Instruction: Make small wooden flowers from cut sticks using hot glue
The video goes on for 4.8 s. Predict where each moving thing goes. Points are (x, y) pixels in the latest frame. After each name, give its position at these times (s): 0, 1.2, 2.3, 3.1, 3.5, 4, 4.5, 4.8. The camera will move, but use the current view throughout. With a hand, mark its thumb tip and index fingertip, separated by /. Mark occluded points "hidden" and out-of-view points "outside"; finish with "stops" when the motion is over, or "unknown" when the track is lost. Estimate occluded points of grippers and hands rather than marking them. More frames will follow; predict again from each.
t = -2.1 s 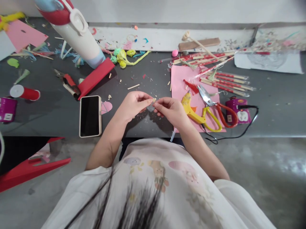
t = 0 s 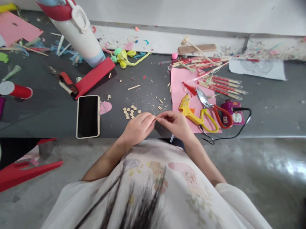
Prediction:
small wooden flower: (156, 118) (163, 113) (161, 95) (165, 106) (169, 114) (169, 121) (168, 115) (169, 116)
left hand: (153, 122)/(156, 120) (168, 114)/(164, 117) (162, 94)/(159, 97) (165, 108)/(165, 107) (166, 115)/(167, 114) (166, 122)/(169, 122) (166, 117)/(169, 114) (168, 118)/(169, 117)
right hand: (157, 119)/(156, 120) (164, 115)/(163, 113) (206, 93)/(182, 87) (206, 94)/(181, 86) (201, 95)/(177, 88) (204, 95)/(181, 87) (208, 95)/(184, 86) (204, 95)/(183, 89)

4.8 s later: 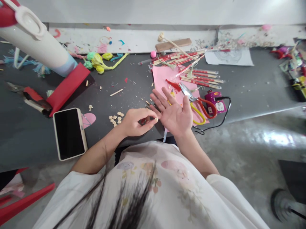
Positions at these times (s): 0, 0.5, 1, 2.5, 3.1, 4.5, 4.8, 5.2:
small wooden flower: (156, 119) (154, 109) (152, 108) (154, 111) (161, 107) (153, 114) (152, 111) (152, 110)
left hand: (156, 121)/(157, 120) (156, 111)/(153, 111) (154, 109)/(151, 109) (158, 113)/(153, 113) (127, 84)/(150, 88) (158, 114)/(153, 115) (156, 112)/(151, 114) (155, 110)/(150, 113)
right hand: (186, 93)/(166, 89) (167, 100)/(167, 101) (185, 96)/(165, 88) (156, 114)/(152, 109) (161, 110)/(159, 105) (155, 116)/(152, 111) (160, 116)/(157, 111) (181, 111)/(178, 112)

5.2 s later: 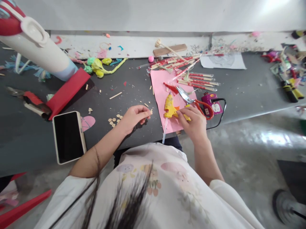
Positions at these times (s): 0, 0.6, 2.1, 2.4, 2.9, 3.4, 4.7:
small wooden flower: (151, 112) (151, 111) (147, 104) (147, 104) (148, 105) (147, 105) (146, 103)
yellow hot glue gun: (170, 108) (170, 109) (177, 111) stops
left hand: (154, 112)/(149, 115) (154, 112)/(149, 114) (150, 105)/(146, 108) (150, 104)/(146, 107) (150, 105)/(147, 108) (150, 106)/(147, 109) (148, 103)/(144, 106)
right hand: (179, 113)/(176, 113) (173, 117)/(176, 107) (174, 121)/(170, 123) (174, 122)/(169, 124) (175, 122)/(169, 124) (175, 122)/(170, 123) (176, 122)/(170, 121)

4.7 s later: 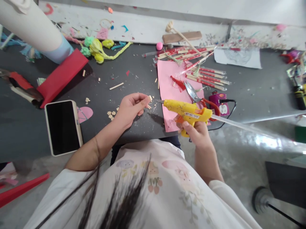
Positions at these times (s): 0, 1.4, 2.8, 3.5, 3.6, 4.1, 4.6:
small wooden flower: (150, 98) (134, 85) (148, 96) (148, 97) (148, 97) (149, 99) (150, 99)
yellow hot glue gun: (188, 112) (167, 107) stops
left hand: (153, 99)/(148, 101) (136, 85)/(134, 89) (150, 97)/(146, 99) (151, 98)/(146, 101) (152, 98)/(146, 101) (153, 100)/(147, 103) (154, 100)/(147, 104)
right hand: (181, 122)/(174, 120) (147, 95)/(146, 98) (153, 98)/(156, 94) (156, 98)/(152, 94) (155, 97)/(152, 96) (154, 100)/(152, 100) (154, 101)/(151, 101)

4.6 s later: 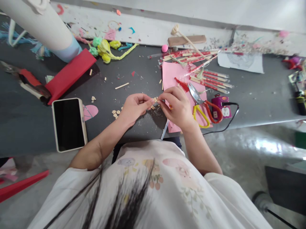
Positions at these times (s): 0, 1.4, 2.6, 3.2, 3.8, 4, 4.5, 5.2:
small wooden flower: (155, 99) (157, 101) (157, 101) (160, 103) (156, 99) (149, 93) (152, 96) (153, 95)
yellow hot glue gun: (171, 107) (171, 107) (171, 107) (171, 107) (171, 107) (171, 107) (177, 106) (192, 109)
left hand: (160, 101)/(152, 104) (158, 102)/(154, 103) (161, 103)/(154, 106) (161, 105)/(157, 106) (157, 101)/(152, 102) (151, 96)/(147, 98) (153, 97)/(149, 100) (155, 97)/(151, 99)
right hand: (160, 101)/(157, 102) (161, 102)/(159, 103) (161, 103)/(160, 102) (160, 105)/(161, 102) (163, 103)/(165, 99) (178, 102)/(179, 102) (175, 114)/(180, 105) (189, 120)/(177, 115)

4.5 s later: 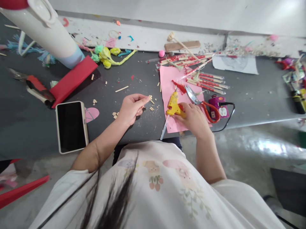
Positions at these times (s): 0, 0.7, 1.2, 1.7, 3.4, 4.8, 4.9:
small wooden flower: (151, 97) (151, 97) (152, 97) (151, 96) (157, 103) (162, 114) (163, 116)
yellow hot glue gun: (175, 106) (186, 107) (182, 110) (185, 107) (181, 111) (182, 118) (187, 118)
left hand: (151, 99)/(148, 101) (153, 99)/(150, 101) (152, 98)/(150, 100) (153, 97)/(148, 100) (157, 104)/(155, 105) (161, 115)/(160, 115) (162, 117)/(161, 117)
right hand: (174, 115)/(178, 106) (186, 119)/(175, 115) (184, 121)/(171, 119) (193, 113)/(174, 115) (178, 116)/(176, 119) (181, 127)/(180, 122) (185, 126)/(181, 123)

